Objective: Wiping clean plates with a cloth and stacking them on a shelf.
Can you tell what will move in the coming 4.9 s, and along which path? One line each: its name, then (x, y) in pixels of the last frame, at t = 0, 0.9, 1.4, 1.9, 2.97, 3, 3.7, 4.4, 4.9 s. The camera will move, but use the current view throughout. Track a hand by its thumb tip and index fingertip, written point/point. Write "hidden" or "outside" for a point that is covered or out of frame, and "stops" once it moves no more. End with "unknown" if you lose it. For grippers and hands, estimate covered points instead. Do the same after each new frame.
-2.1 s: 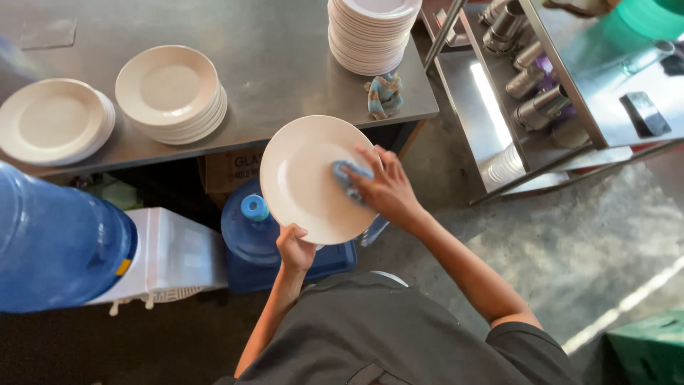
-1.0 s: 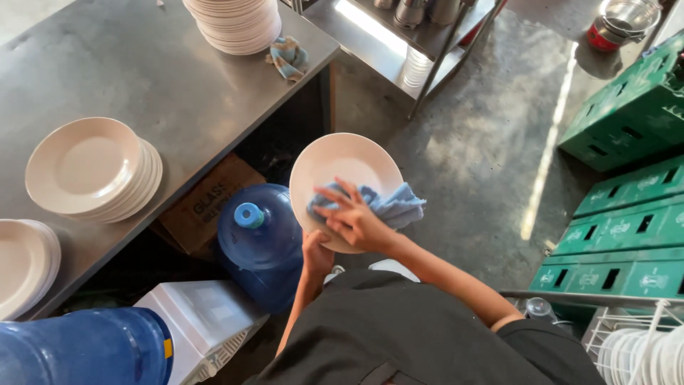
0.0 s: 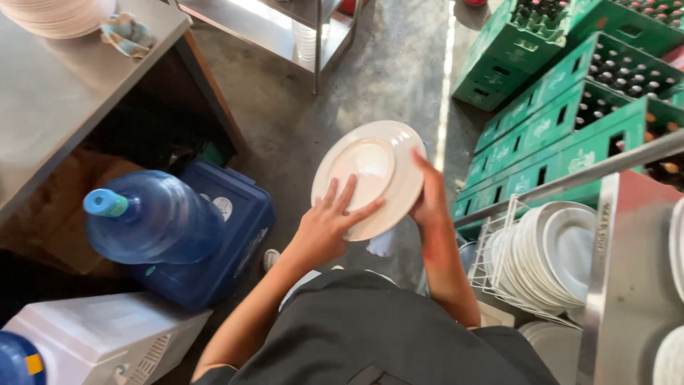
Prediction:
cream round plate: (368, 180) (362, 141) (340, 141) (350, 149) (315, 136) (319, 132) (334, 101) (392, 156) (408, 135)
light blue cloth: (381, 243) (445, 126) (381, 122) (380, 126) (376, 85) (365, 83) (396, 148) (476, 143) (446, 197)
left hand: (336, 230)/(379, 200) (302, 137)/(312, 138) (285, 148)/(312, 164) (278, 139)/(325, 157) (297, 141)/(293, 151) (292, 136)/(290, 148) (264, 91)/(291, 97) (348, 159)/(346, 167) (346, 133)/(360, 151)
right hand: (421, 151)/(408, 147) (441, 134)/(446, 124) (330, 126)/(327, 106) (321, 119)/(316, 106) (313, 79)/(314, 76) (302, 84)/(304, 81) (338, 166)/(334, 161) (420, 125)/(417, 117) (399, 202)/(393, 197)

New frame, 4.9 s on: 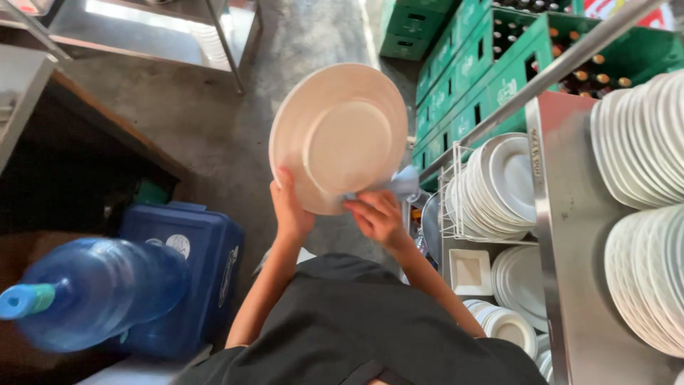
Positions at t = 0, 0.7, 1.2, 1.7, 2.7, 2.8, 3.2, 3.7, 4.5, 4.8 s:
cream round plate: (339, 139) (304, 94) (293, 106) (300, 121) (393, 317) (411, 359) outside outside outside outside
light blue cloth: (398, 185) (358, 145) (322, 133) (340, 161) (347, 377) outside outside outside outside outside
left hand: (274, 160)/(297, 170) (239, 93)/(268, 115) (245, 91)/(258, 108) (267, 97)/(266, 108) (357, 293)/(368, 326) (379, 318)/(393, 334) (439, 379)/(446, 384) outside outside outside
right hand: (355, 204)/(347, 202) (305, 156)/(301, 146) (265, 115)/(261, 110) (306, 126)/(306, 119) (398, 373)/(396, 359) outside outside outside outside outside

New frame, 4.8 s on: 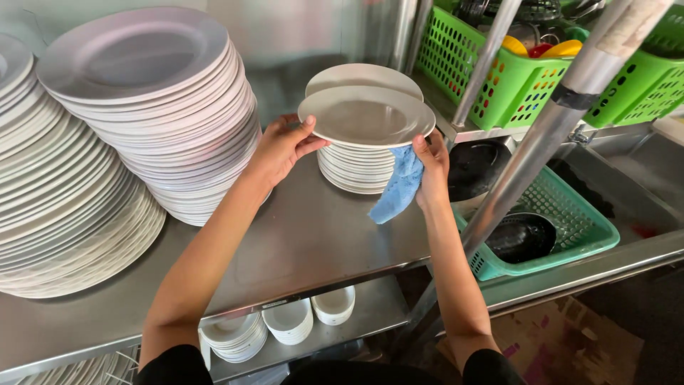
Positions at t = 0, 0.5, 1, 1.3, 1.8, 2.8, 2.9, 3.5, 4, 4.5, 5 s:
cream round plate: (367, 117) (359, 96) (376, 103) (376, 103) hidden hidden hidden hidden hidden hidden hidden
light blue cloth: (399, 184) (395, 182) (404, 282) outside outside outside outside hidden hidden hidden hidden
left hand: (310, 114)/(307, 118) (312, 109)/(303, 115) (342, 227)/(342, 235) (436, 331)/(438, 339) outside outside outside unknown
right hand: (421, 138)/(423, 125) (395, 129)/(406, 136) (402, 245)/(409, 245) outside outside outside unknown

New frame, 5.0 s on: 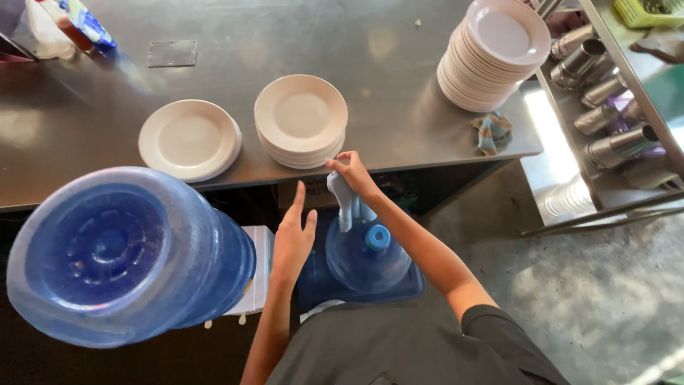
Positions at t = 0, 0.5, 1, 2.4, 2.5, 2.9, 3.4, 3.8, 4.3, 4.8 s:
cream round plate: (300, 112) (304, 112) (326, 158) (518, 273) (519, 283) (507, 298) (442, 232) (423, 225) (434, 249) (438, 226)
light blue cloth: (347, 200) (338, 169) (360, 209) (537, 305) (549, 311) (550, 305) (464, 287) (467, 238) (413, 207) (437, 259)
left hand: (313, 213)/(300, 181) (291, 195)/(285, 186) (301, 179)/(310, 171) (471, 308)/(483, 292) (474, 319)/(481, 297) (479, 340)/(479, 307) (409, 255)/(415, 235) (380, 263)/(398, 226) (380, 270)/(398, 243) (391, 265)/(409, 228)
right hand: (323, 162)/(338, 159) (329, 136)/(331, 148) (362, 174)/(364, 181) (486, 297)/(487, 271) (509, 285)/(515, 259) (523, 283)/(533, 253) (437, 305)/(429, 284) (473, 243)/(476, 219) (415, 204)/(422, 186) (441, 272)/(443, 270)

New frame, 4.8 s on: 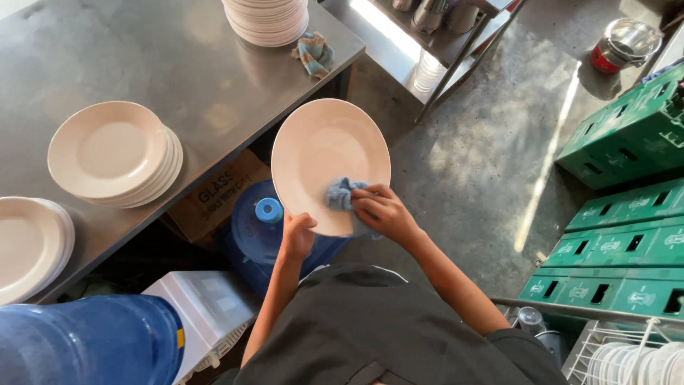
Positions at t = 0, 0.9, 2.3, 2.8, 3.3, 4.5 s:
cream round plate: (331, 167) (375, 172) (356, 147) (356, 184) (316, 152) (336, 168)
light blue cloth: (344, 197) (411, 194) (399, 212) (374, 137) (370, 185) (358, 188)
left hand: (314, 228)/(308, 185) (363, 228)/(358, 193) (301, 154)/(318, 157) (314, 198)/(331, 218) (264, 184)/(287, 173) (284, 192)/(308, 200)
right hand: (354, 206)/(355, 203) (412, 181)/(411, 180) (417, 141)/(405, 153) (369, 127)/(371, 124) (329, 221)/(334, 221) (333, 215)/(333, 215)

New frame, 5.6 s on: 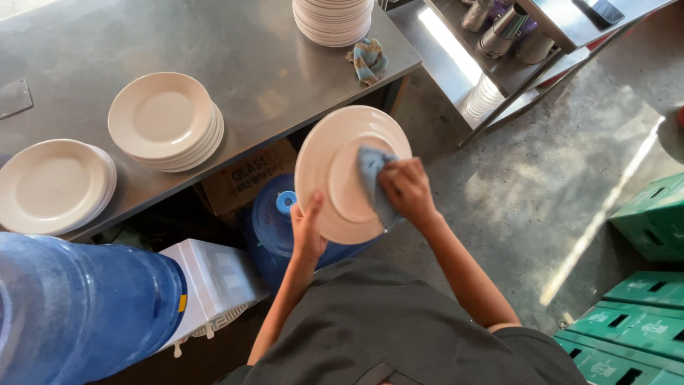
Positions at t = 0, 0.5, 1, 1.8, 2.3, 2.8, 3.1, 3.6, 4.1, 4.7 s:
cream round plate: (354, 174) (383, 161) (396, 155) (467, 210) (583, 273) (628, 349) (634, 349) (646, 332) outside outside
light blue cloth: (374, 176) (408, 171) (390, 234) (493, 300) (625, 366) outside outside (564, 356) outside outside
left hand: (319, 186)/(324, 196) (367, 205)/(380, 182) (371, 192)/(407, 183) (410, 230)/(417, 207) (532, 297)/(535, 274) (599, 347)/(597, 327) (617, 322)/(605, 296) (652, 299)/(636, 289) outside outside
right hand: (380, 176)/(382, 177) (401, 167)/(404, 149) (414, 198)/(428, 185) (522, 242)/(524, 261) (636, 323)/(622, 342) outside outside (629, 381)/(610, 370) outside outside

